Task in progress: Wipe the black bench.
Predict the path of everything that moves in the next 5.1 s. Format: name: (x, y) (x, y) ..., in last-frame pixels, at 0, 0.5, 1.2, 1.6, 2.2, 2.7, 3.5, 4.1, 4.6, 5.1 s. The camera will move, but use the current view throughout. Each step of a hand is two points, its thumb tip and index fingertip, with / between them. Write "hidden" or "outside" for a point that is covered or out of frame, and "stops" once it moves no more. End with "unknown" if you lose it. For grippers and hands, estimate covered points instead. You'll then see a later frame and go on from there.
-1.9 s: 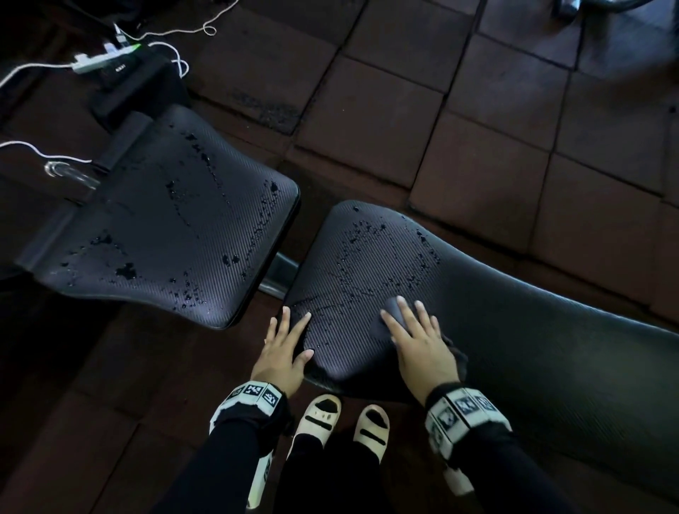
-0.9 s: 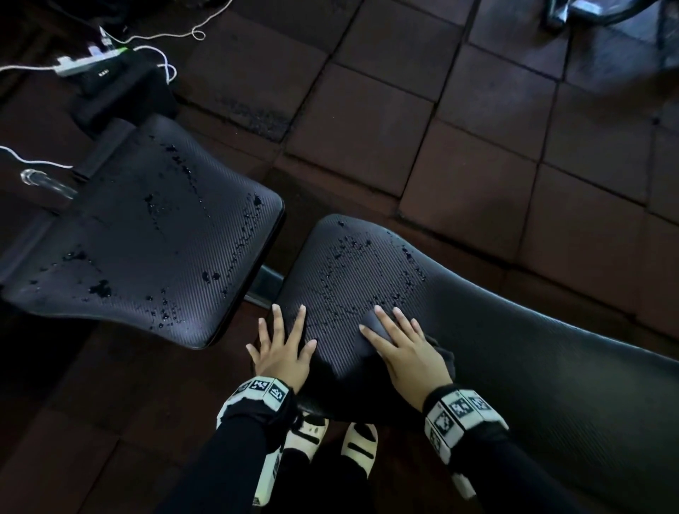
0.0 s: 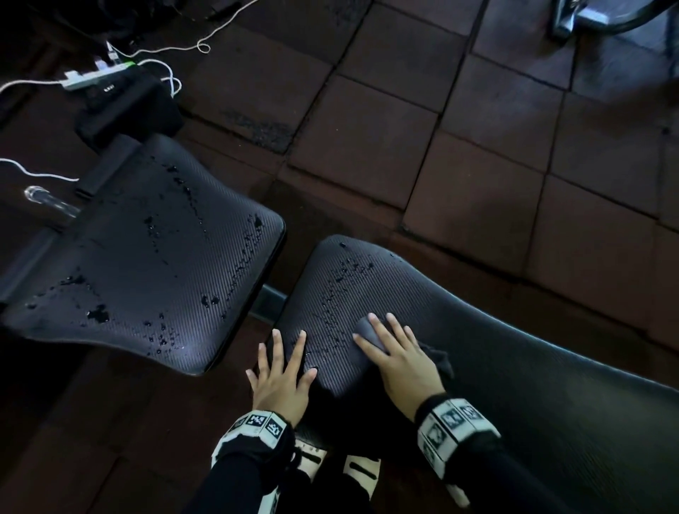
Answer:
dark gray cloth: (382, 338) (418, 302) (387, 280) (404, 283) (334, 248) (371, 273) (372, 267) (336, 313) (348, 317) (352, 388)
left hand: (316, 369)/(300, 333) (314, 368)/(301, 333) (313, 366)/(303, 332) (269, 357)/(267, 328) (220, 338)/(208, 296) (220, 340)/(206, 297) (220, 339)/(207, 296) (221, 337)/(206, 293) (380, 321)/(347, 292) (380, 418)/(373, 377)
right hand: (388, 373)/(363, 348) (424, 317)/(407, 287) (389, 293)/(375, 268) (406, 296)/(400, 270) (335, 261)/(326, 236) (377, 291)/(362, 264) (380, 282)/(365, 257) (326, 338)/(311, 313) (424, 332)/(430, 297) (425, 332)/(427, 298)

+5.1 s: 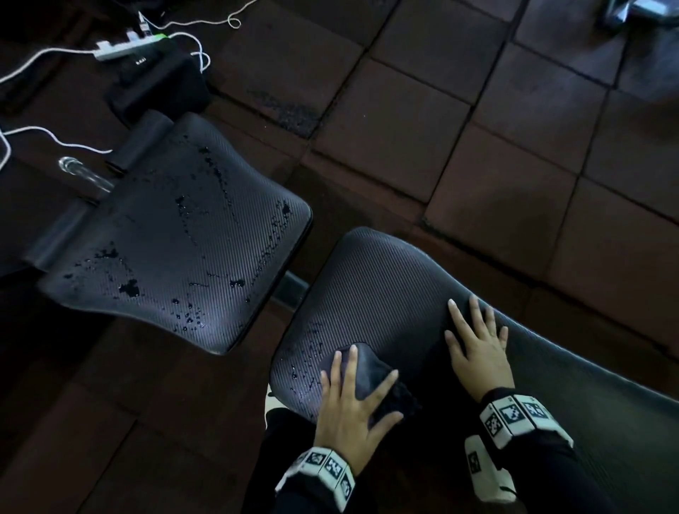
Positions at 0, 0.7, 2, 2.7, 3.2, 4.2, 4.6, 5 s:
dark gray cloth: (370, 380) (327, 400) (336, 360) (376, 439) (293, 399) (344, 249) (333, 260) (332, 261)
left hand: (397, 413)/(392, 372) (341, 421)/(335, 379) (364, 378)/(354, 341) (386, 427)/(341, 434) (301, 395)/(272, 387) (349, 256)/(341, 231) (336, 268)/(333, 243) (329, 271)/(335, 245)

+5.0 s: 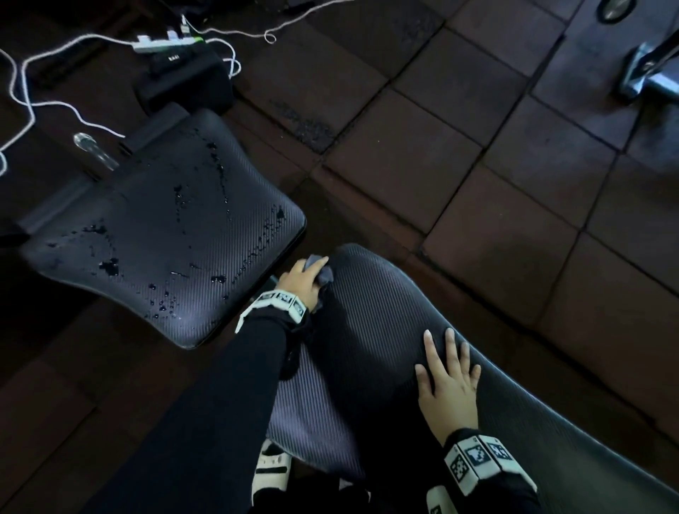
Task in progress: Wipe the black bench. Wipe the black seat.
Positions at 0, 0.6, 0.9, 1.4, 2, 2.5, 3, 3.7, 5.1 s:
dark gray cloth: (318, 272) hidden hidden hidden hidden hidden hidden (172, 272) (206, 251)

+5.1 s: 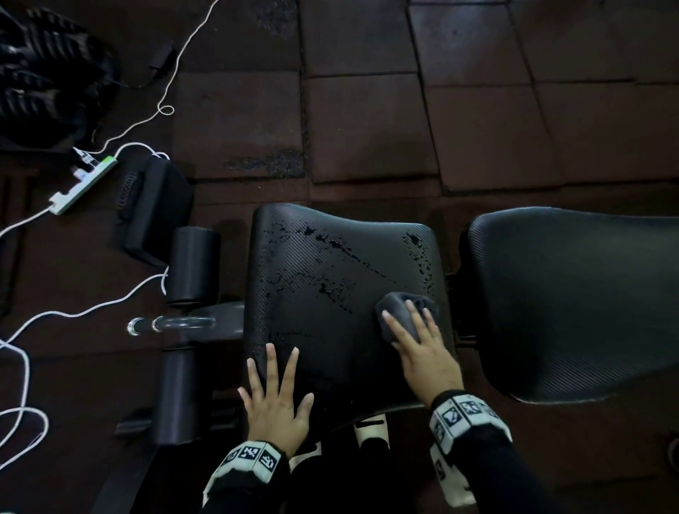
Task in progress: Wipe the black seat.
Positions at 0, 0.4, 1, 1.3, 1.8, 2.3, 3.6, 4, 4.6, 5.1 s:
dark gray cloth: (405, 317) (383, 381) (436, 346) (435, 295) (369, 240) (420, 262) (364, 289) (366, 236) (285, 286) (294, 222)
left hand: (312, 399)/(294, 351) (311, 399)/(293, 351) (300, 340)/(276, 308) (302, 332)/(274, 300) (304, 333)/(275, 300) (304, 334)/(276, 300) (300, 334)/(278, 299) (281, 389)/(251, 350) (279, 388)/(248, 351) (279, 387)/(254, 351)
right hand: (395, 345)/(385, 313) (380, 430)/(357, 383) (416, 372)/(424, 338) (424, 309)/(428, 278) (360, 259)/(352, 233) (413, 282)/(409, 249) (363, 323)/(346, 291) (359, 256)/(355, 224) (297, 316)/(268, 302) (277, 250)/(270, 227)

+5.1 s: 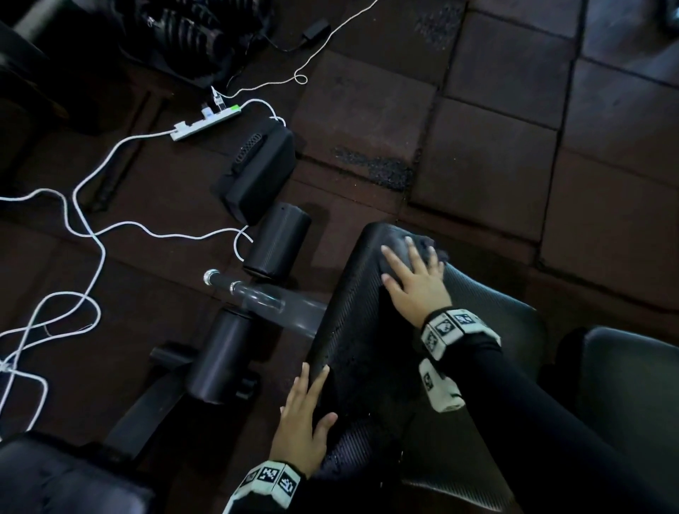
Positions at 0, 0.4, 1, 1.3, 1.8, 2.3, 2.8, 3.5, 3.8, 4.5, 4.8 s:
dark gray cloth: (412, 255) (422, 316) (393, 313) (437, 375) (428, 376) (428, 380) (409, 410) (359, 442) (404, 377) (404, 397) (350, 407)
left hand: (336, 411)/(326, 366) (334, 413)/(322, 366) (336, 412)/(327, 368) (334, 418)/(324, 371) (328, 428)/(314, 388) (446, 426)/(443, 385) (438, 460)/(436, 416) (383, 486)/(390, 448) (419, 410)/(425, 382) (421, 438)/(430, 402) (369, 427)/(346, 390)
right hand: (384, 276)/(384, 249) (416, 345)/(400, 323) (381, 344)/(369, 316) (423, 405)/(414, 369) (409, 400)/(408, 365) (492, 426)/(502, 392) (492, 426)/(504, 393) (497, 431)/(525, 403) stops

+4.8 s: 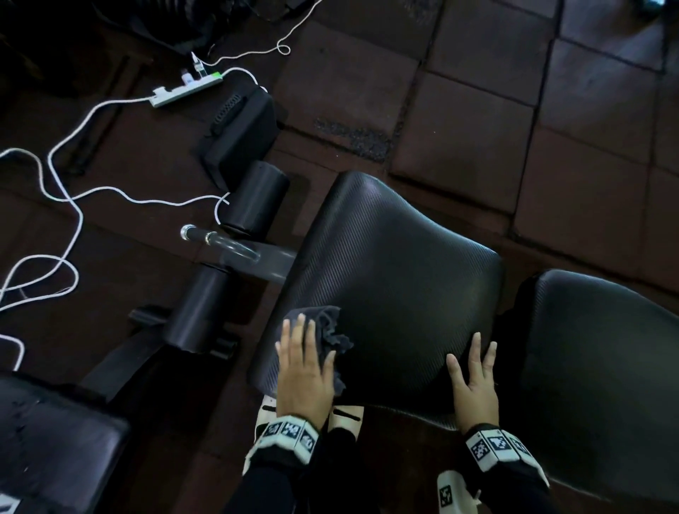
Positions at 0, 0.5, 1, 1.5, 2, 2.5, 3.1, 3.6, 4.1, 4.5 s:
dark gray cloth: (316, 336) (273, 359) (306, 267) (311, 253) (308, 263) (351, 185) (358, 199) (356, 203) (450, 251) (424, 244)
left hand: (333, 352)/(313, 322) (282, 363)/(262, 343) (307, 268)/(301, 247) (312, 251)/(303, 235) (314, 263)/(305, 241) (356, 180)/(354, 166) (328, 235)/(328, 210) (327, 245)/(326, 210) (326, 248)/(327, 212) (334, 251)/(326, 215)
right hand: (452, 358)/(478, 332) (444, 353)/(472, 327) (446, 360)/(471, 339) (446, 358)/(464, 333) unknown

